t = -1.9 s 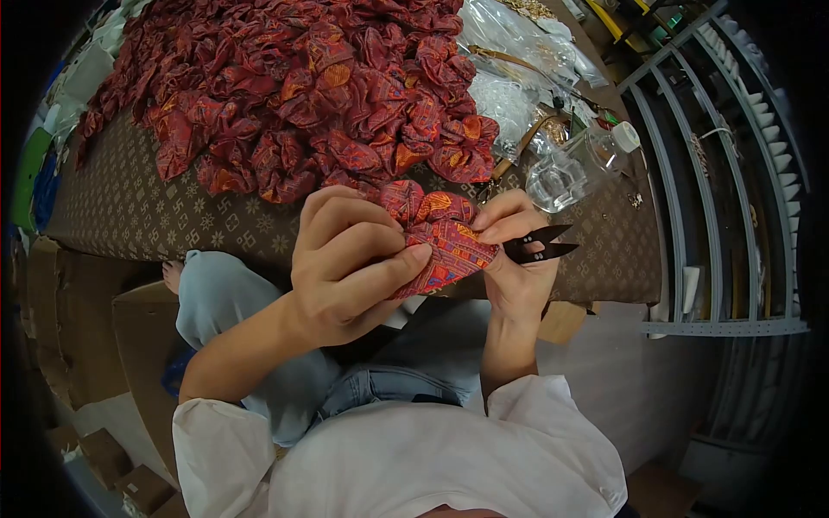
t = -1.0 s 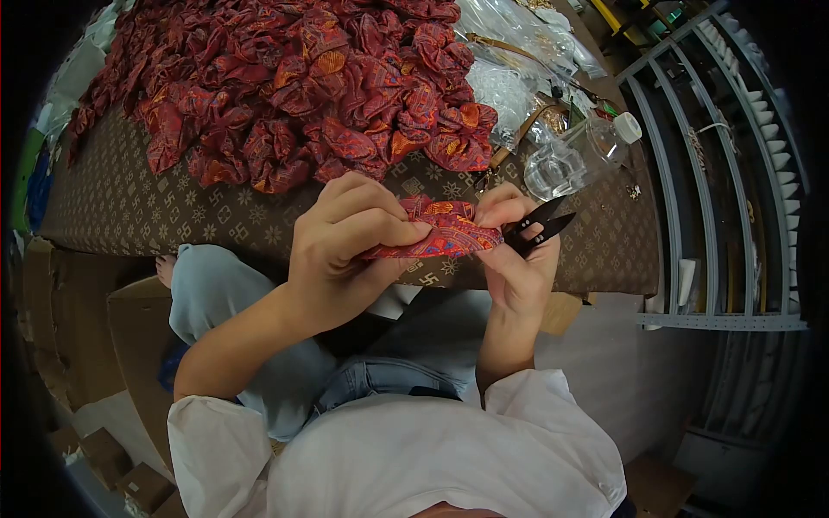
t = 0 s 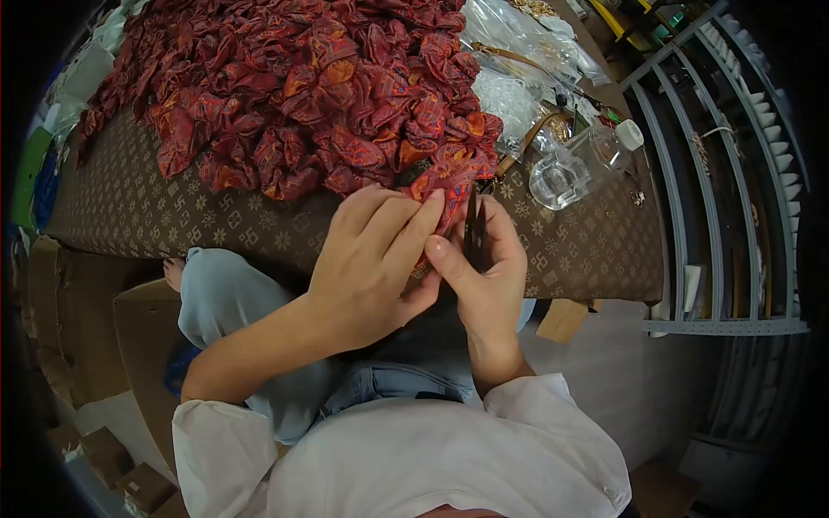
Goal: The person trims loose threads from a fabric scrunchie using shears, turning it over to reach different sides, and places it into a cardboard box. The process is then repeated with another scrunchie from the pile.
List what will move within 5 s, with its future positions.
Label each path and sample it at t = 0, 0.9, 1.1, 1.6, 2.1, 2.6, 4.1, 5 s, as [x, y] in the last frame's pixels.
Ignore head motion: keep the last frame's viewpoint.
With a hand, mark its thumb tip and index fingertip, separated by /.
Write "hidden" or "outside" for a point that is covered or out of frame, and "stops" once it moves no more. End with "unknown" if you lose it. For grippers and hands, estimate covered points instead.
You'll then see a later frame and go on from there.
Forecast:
red patterned fabric scrunchie: [443, 201] [403, 268] [397, 272] [393, 280] [394, 281] [407, 278] [427, 245] [421, 255]
black thread shears: [474, 225] [459, 249] [446, 251] [442, 251] [438, 252] [499, 227] [500, 211] [494, 225]
left hand: [427, 260]/[439, 206] [409, 250]/[412, 236] [412, 253]/[409, 236] [414, 261]/[410, 249] [416, 261]/[410, 247] [419, 257]/[416, 248] [412, 214]/[416, 204] [413, 242]/[422, 223]
right hand: [432, 241]/[450, 221] [453, 262]/[466, 205] [445, 268]/[454, 217] unknown

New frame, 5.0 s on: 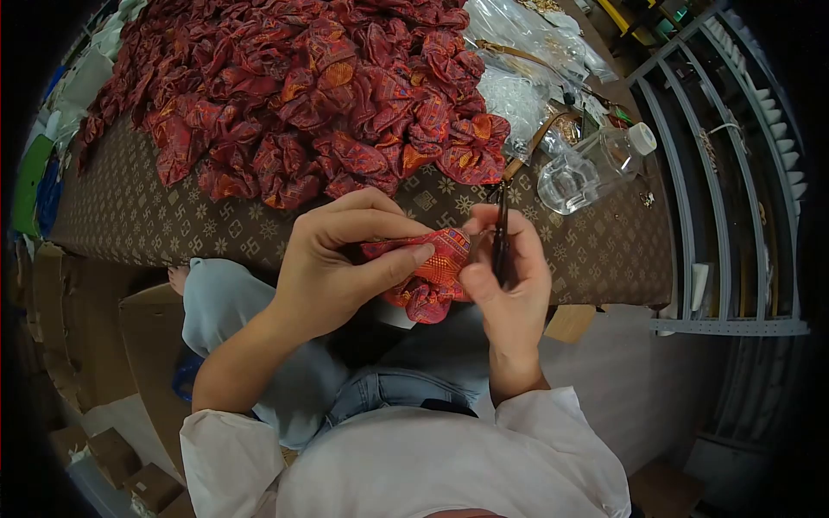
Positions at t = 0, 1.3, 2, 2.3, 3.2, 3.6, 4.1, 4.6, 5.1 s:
red patterned fabric scrunchie: [425, 272] [421, 228] [422, 230] [423, 229] [430, 274] [430, 275] [420, 242] [436, 257] [440, 244]
black thread shears: [501, 238] [458, 263] [480, 260] [455, 263] [533, 207] [491, 241] [508, 205] [529, 202] [558, 210]
left hand: [417, 259]/[425, 239] [404, 261]/[415, 236] [404, 261]/[415, 237] [404, 262]/[413, 236] [420, 260]/[423, 243] [420, 254]/[422, 237] [391, 204]/[398, 197] [396, 196]/[415, 174] [384, 216]/[388, 194]
right hand: [458, 266]/[483, 214] [448, 273]/[463, 240] [457, 270]/[473, 230] [446, 274]/[461, 241] [500, 220]/[486, 218] [461, 270]/[451, 246] [474, 244]/[468, 207] [478, 233]/[479, 202] [522, 222]/[515, 199]

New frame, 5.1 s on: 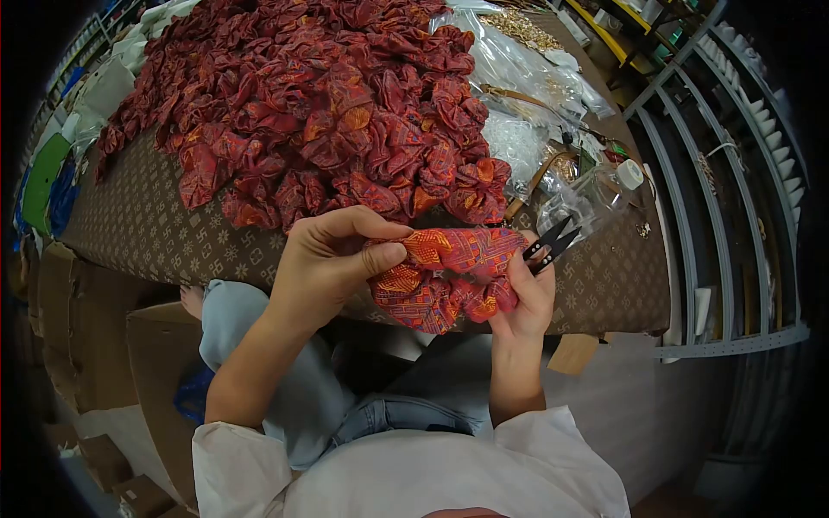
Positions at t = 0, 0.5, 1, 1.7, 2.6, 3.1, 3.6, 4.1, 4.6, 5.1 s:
red patterned fabric scrunchie: [447, 276] [455, 279] [439, 273] [440, 286] [445, 310] [443, 287] [460, 284] [453, 272] [448, 269] [457, 272]
black thread shears: [549, 245] [532, 239] [513, 251] [523, 254] [513, 266] [531, 248] [553, 250] [531, 263] [537, 285] [531, 290]
left hand: [400, 251]/[404, 232] [432, 276]/[437, 201] [419, 250]/[418, 238] [438, 267]/[430, 243] [436, 318]/[440, 274] [408, 247]/[418, 248] [416, 258]/[430, 243] [423, 286]/[438, 271] [415, 285]/[426, 277] [442, 303]/[445, 268]
right hand: [518, 256]/[512, 237] [485, 263]/[481, 236] [469, 269]/[482, 245] [473, 279]/[483, 241] [471, 295]/[476, 254] [486, 275]/[490, 238] [499, 280]/[513, 239] [465, 287]/[483, 255] [475, 289]/[491, 292] [480, 290]/[490, 291]

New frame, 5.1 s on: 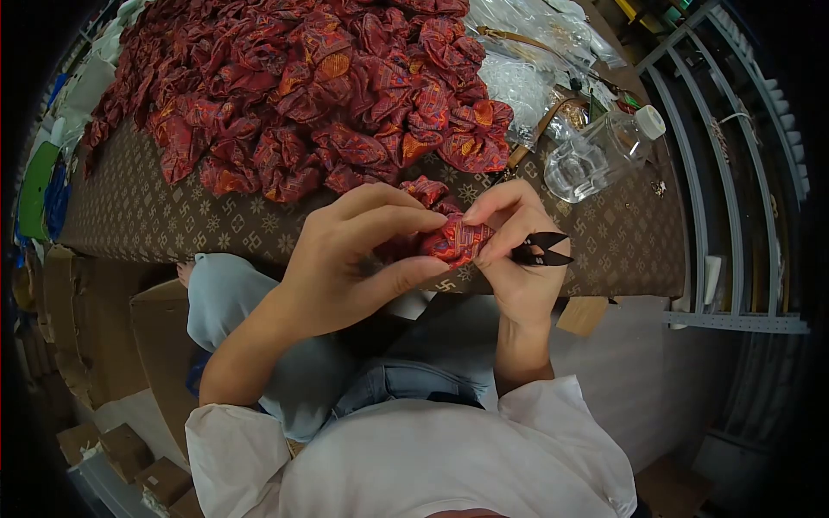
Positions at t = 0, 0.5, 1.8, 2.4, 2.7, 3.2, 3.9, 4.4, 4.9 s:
red patterned fabric scrunchie: [447, 229] [431, 210] [423, 230] [428, 242] [417, 232] [418, 225] [433, 235] [421, 231] [431, 232]
black thread shears: [538, 251] [490, 241] [500, 208] [524, 198] [492, 199] [494, 217] [509, 187] [497, 191] [487, 190]
left hand: [429, 267]/[431, 225] [422, 241]/[421, 224] [415, 217]/[420, 182] [391, 198]/[385, 218] [401, 197]/[401, 203] [424, 226]/[421, 209] [403, 212]/[411, 184] [378, 207]/[394, 165] [390, 235]/[444, 211]
right hand: [477, 249]/[488, 252] [442, 244]/[455, 241] [459, 219]/[460, 188] [509, 212]/[482, 193] [477, 205]/[448, 197] [446, 232]/[455, 202] [487, 235]/[469, 204] [480, 234]/[454, 204] [468, 221]/[449, 211]

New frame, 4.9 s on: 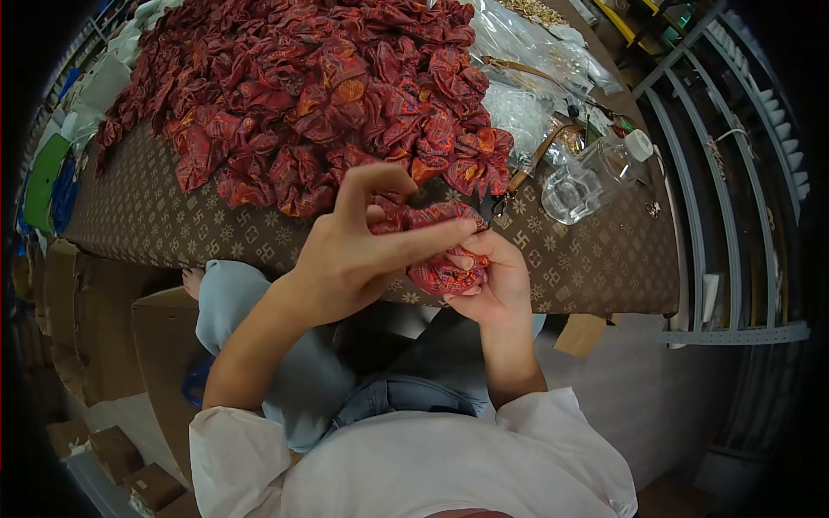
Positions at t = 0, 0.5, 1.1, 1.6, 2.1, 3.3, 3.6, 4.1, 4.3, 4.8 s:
red patterned fabric scrunchie: [438, 246] [422, 264] [419, 283] [418, 294] [421, 267] [415, 253] [412, 246] [417, 275] [437, 274] [443, 371]
black thread shears: [488, 210] [490, 215] [514, 229] [500, 240] [459, 243] [486, 212] [492, 225] [514, 239] [534, 246] [544, 304]
left hand: [402, 248]/[451, 226] [411, 250]/[408, 251] [414, 249]/[421, 259] [420, 235]/[424, 261] [408, 223]/[410, 250] [423, 263]/[419, 183] [414, 236]/[411, 202] [410, 285]/[403, 230] [443, 295]/[441, 245] [393, 374]/[390, 373]
right hand: [471, 237]/[455, 229] [455, 240]/[458, 208] [462, 254]/[458, 244] [457, 264]/[449, 256] [424, 272]/[436, 242] [449, 232]/[445, 202] [426, 250]/[442, 208] [453, 268]/[454, 235] [473, 269]/[481, 227] [513, 328]/[499, 306]

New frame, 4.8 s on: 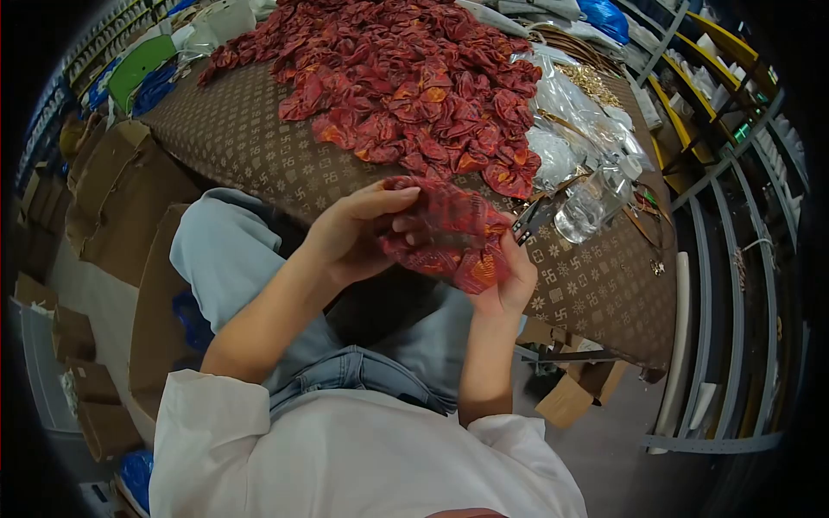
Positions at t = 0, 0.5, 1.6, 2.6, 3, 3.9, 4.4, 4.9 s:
red patterned fabric scrunchie: [444, 233] [405, 246] [418, 236] [349, 183] [322, 176] [373, 196] [183, 287] hidden
black thread shears: [530, 220] [474, 226] [470, 204] [406, 170] [377, 148] [436, 173] [444, 166] [442, 175]
left hand: [415, 191]/[412, 195] [383, 239]/[386, 199] [359, 265]/[347, 245] [327, 180]/[338, 163] [314, 170]/[323, 157] [348, 191]/[368, 177] [191, 290]/[184, 285] [210, 210]/[203, 200]
right hand: [504, 233]/[497, 215] [437, 248]/[432, 223] [452, 209]/[450, 199] [376, 179]/[379, 174] [341, 163]/[365, 149] [419, 177]/[420, 172] [425, 172]/[425, 172] [420, 178]/[422, 178]

